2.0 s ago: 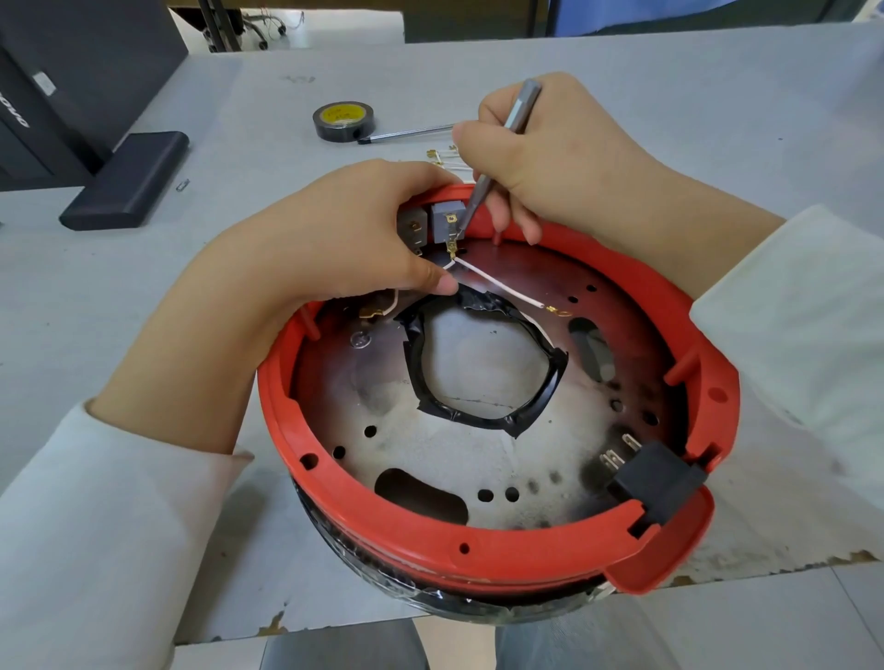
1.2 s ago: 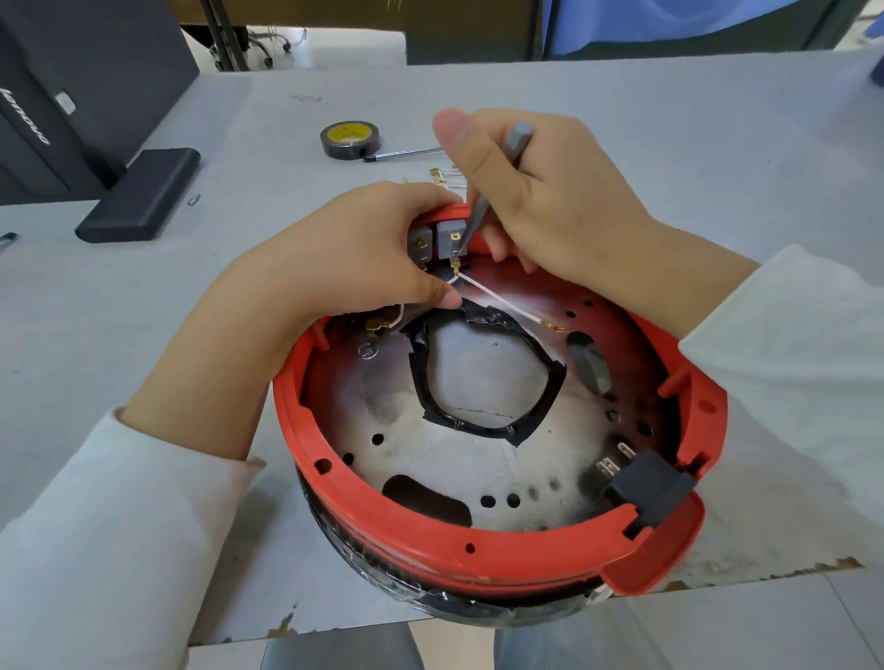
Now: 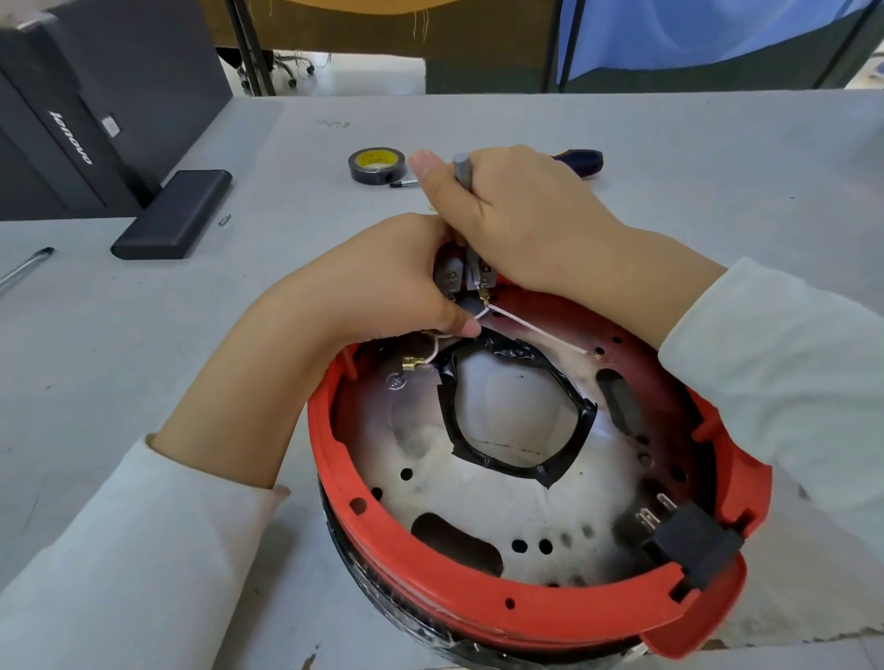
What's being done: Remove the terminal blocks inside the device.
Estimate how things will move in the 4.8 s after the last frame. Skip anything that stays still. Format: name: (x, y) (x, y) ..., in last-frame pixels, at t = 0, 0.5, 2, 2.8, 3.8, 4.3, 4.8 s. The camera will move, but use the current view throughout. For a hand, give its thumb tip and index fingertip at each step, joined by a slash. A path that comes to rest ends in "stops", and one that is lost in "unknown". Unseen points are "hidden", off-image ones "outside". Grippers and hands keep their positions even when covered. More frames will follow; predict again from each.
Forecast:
round red-rimmed cooker base: (536, 449) (532, 450) (518, 447) stops
metal tweezers: (470, 221) (471, 221) (534, 222) (525, 209) (531, 224) stops
left hand: (482, 323)/(480, 262) (479, 325)/(478, 265) (478, 324)/(504, 243) (477, 326)/(490, 248) (463, 276)/(498, 245) (468, 273)/(508, 245) (471, 271)/(514, 247)
right hand: (411, 157)/(479, 222) (420, 150)/(468, 225) (494, 199)/(532, 226) (504, 200)/(530, 234) (503, 186)/(539, 225) (496, 204)/(530, 226) (502, 190)/(535, 223)

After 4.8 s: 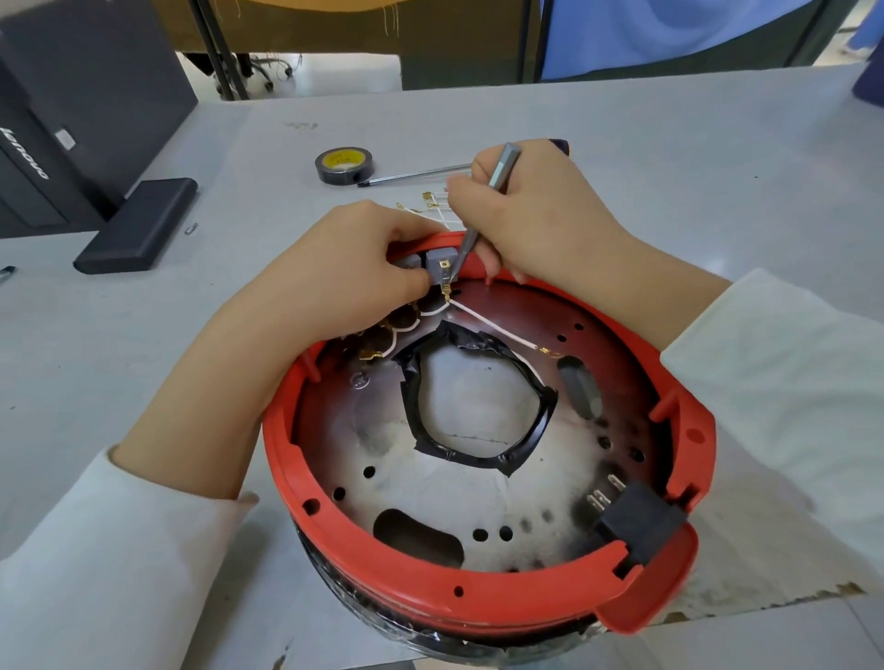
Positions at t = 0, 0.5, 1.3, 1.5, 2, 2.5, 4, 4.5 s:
metal tweezers: (482, 211) (481, 209) (486, 199) (503, 233) (478, 211) (469, 206) (473, 288) (525, 209)
white wire with brass terminals: (449, 301) (449, 301) (448, 306) (448, 305) (448, 305) (447, 317) (423, 331) (448, 240)
left hand: (432, 267)/(473, 241) (430, 270)/(469, 242) (434, 265)/(473, 243) (431, 267)/(472, 245) (430, 269)/(474, 243) (420, 267)/(468, 239) (425, 238)/(445, 219) (451, 199)/(451, 253)
right hand: (457, 184)/(490, 215) (453, 193)/(485, 219) (455, 168)/(483, 214) (441, 208)/(487, 238) (444, 196)/(476, 226) (446, 196)/(473, 230) (462, 354)/(468, 320) (477, 265)/(511, 228)

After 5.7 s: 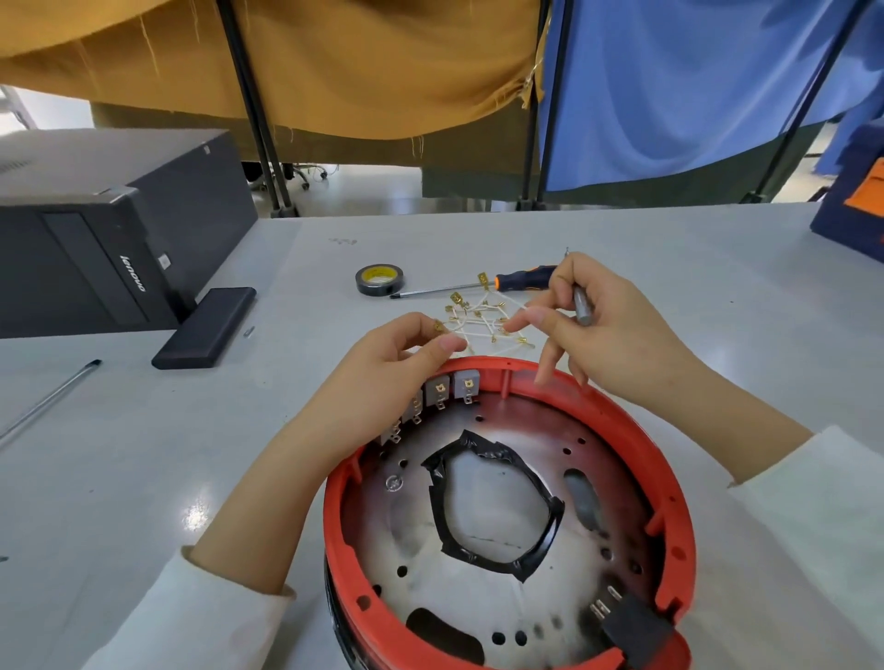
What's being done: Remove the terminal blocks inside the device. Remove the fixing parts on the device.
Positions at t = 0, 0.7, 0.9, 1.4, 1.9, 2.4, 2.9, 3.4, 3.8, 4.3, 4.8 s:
round red-rimmed cooker base: (508, 525) (518, 521) (519, 522) (510, 526) (499, 542) (499, 544) (500, 546) (499, 545) (473, 499) (486, 554) (479, 516)
metal tweezers: (579, 294) (532, 299) (530, 300) (542, 322) (558, 354) (571, 340) (571, 355) hidden hidden hidden hidden
white wire with brass terminals: (486, 301) (473, 322) stops
black power socket: (634, 627) (634, 627) (634, 627) (634, 627) (634, 627) (634, 627) (634, 627) (634, 627) (634, 627) (634, 627) (563, 401)
left hand: (458, 336)/(465, 347) (457, 362)/(468, 352) (457, 362)/(470, 351) (455, 364)/(469, 353) (488, 392)/(477, 361) (481, 389)/(476, 363) (483, 385)/(478, 360) (480, 384)/(476, 358) (424, 366)/(404, 354) (476, 397)/(476, 359) (366, 391)/(375, 361)
right hand: (531, 306)/(563, 305) (515, 308)/(518, 301) (517, 309)/(517, 306) (486, 343)/(510, 336) (503, 380)/(541, 378) (580, 353)/(581, 344) (577, 357)/(586, 362) (569, 339)/(573, 337) (565, 414)/(574, 409) (498, 393)/(474, 364) (542, 405)/(537, 359)

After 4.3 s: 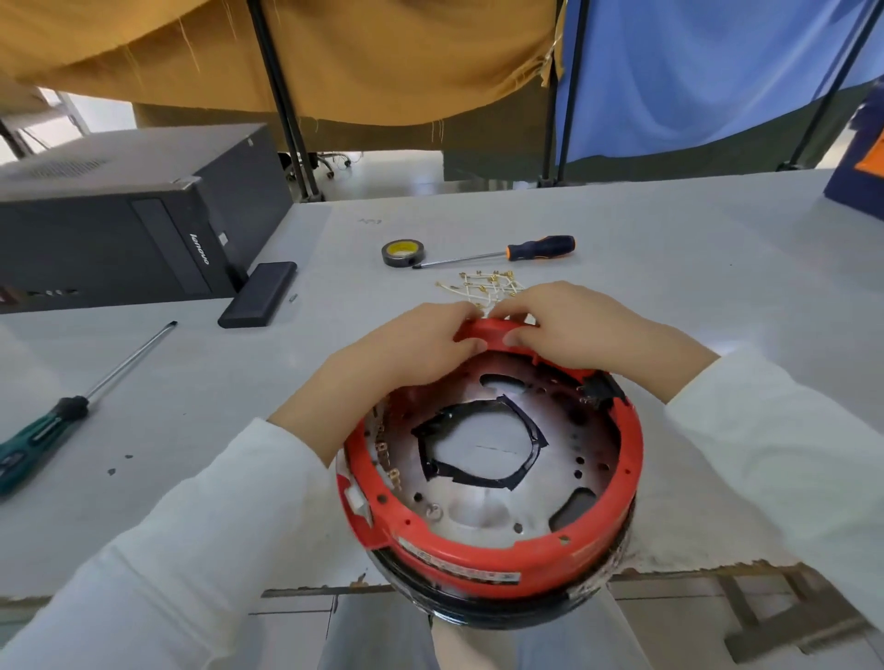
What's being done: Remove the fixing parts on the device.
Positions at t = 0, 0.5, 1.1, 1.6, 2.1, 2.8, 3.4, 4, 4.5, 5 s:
round red-rimmed cooker base: (490, 463) (486, 435) (506, 441) (505, 451) (508, 452) stops
black power socket: (597, 391) (543, 329) (494, 319) (474, 323) (480, 318) stops
left hand: (482, 338)/(483, 310) (393, 335)/(399, 313) (476, 325)/(482, 296) (456, 311)/(462, 311) (460, 308)/(467, 305) (457, 310)/(477, 305) stops
right hand: (501, 335)/(481, 313) (537, 345)/(535, 309) (499, 327)/(471, 295) (505, 333)/(506, 317) (480, 315)/(485, 300) (497, 314)/(490, 295) (485, 324)/(491, 300) (477, 320)/(485, 299) (486, 325)/(493, 299) (492, 315)/(483, 292)

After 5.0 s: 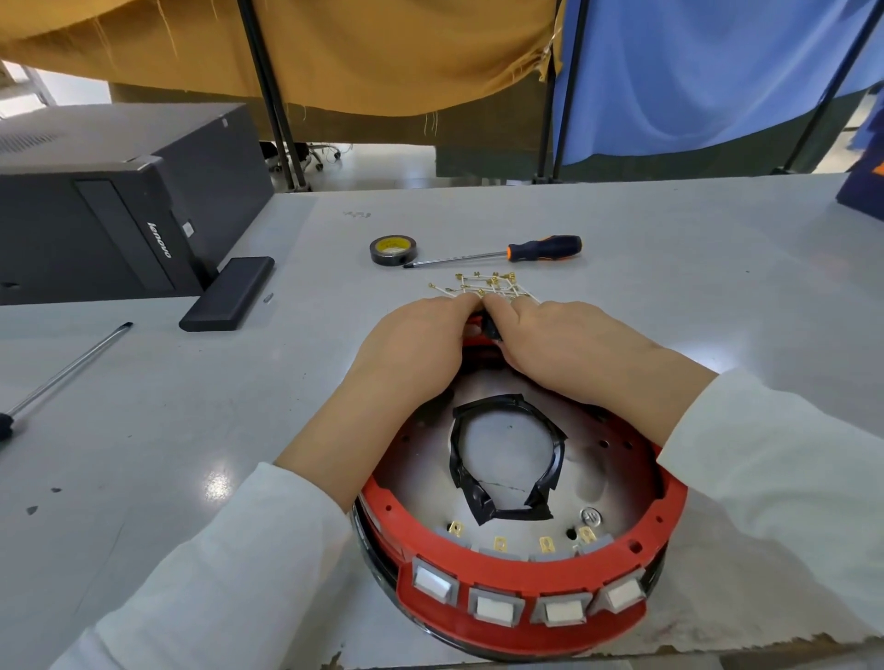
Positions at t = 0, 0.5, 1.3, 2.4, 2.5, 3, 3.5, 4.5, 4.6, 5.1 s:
round red-rimmed cooker base: (518, 483) (520, 484) (514, 480) (519, 477) (518, 476) (518, 412) (525, 436) (547, 461) (561, 476) (552, 476)
black power socket: (489, 325) (496, 306) (553, 287) hidden hidden hidden hidden hidden hidden hidden
left hand: (460, 317)/(478, 309) (462, 320)/(470, 315) (472, 316)/(477, 316) (449, 328)/(466, 253) (451, 328)/(470, 251) (428, 331)/(413, 289) (438, 316)/(445, 309) (492, 327)/(496, 298) (517, 338)/(527, 302) (492, 344)/(489, 318)
right hand: (496, 324)/(485, 298) (498, 314)/(497, 282) (539, 293)/(547, 275) (485, 332)/(485, 333) (490, 327)/(484, 325) (595, 324)/(589, 320) (527, 333)/(530, 288) (516, 323)/(516, 285) (507, 331)/(501, 303) (510, 327)/(502, 313)

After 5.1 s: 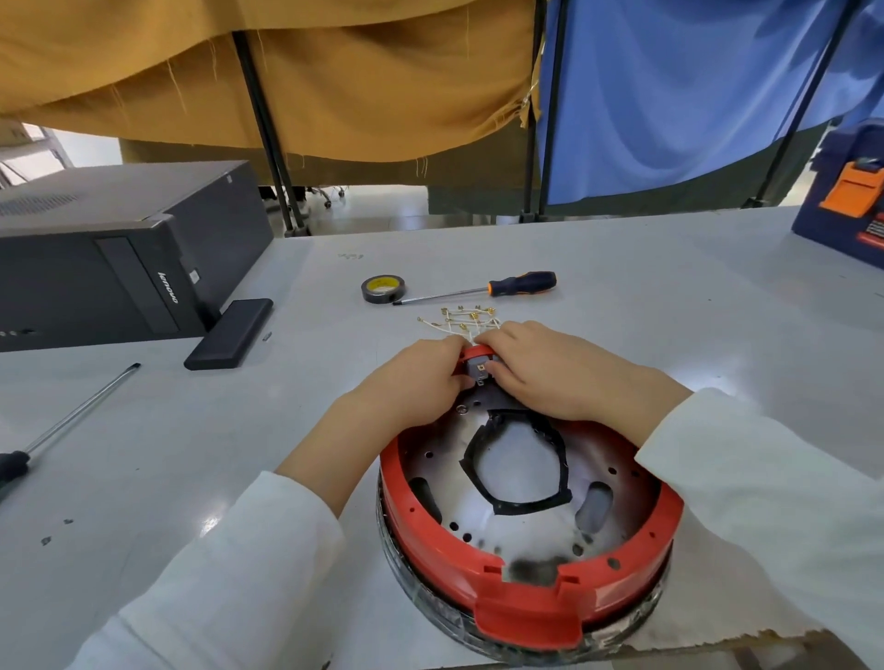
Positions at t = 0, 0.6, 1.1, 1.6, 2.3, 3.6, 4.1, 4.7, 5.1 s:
left hand: (470, 373)/(468, 349) (460, 361)/(451, 356) (448, 365)/(448, 351) (449, 366)/(454, 354) (457, 364)/(458, 346) (460, 363)/(457, 351) (449, 366)/(452, 345) (452, 363)/(457, 349) (451, 364)/(450, 347)

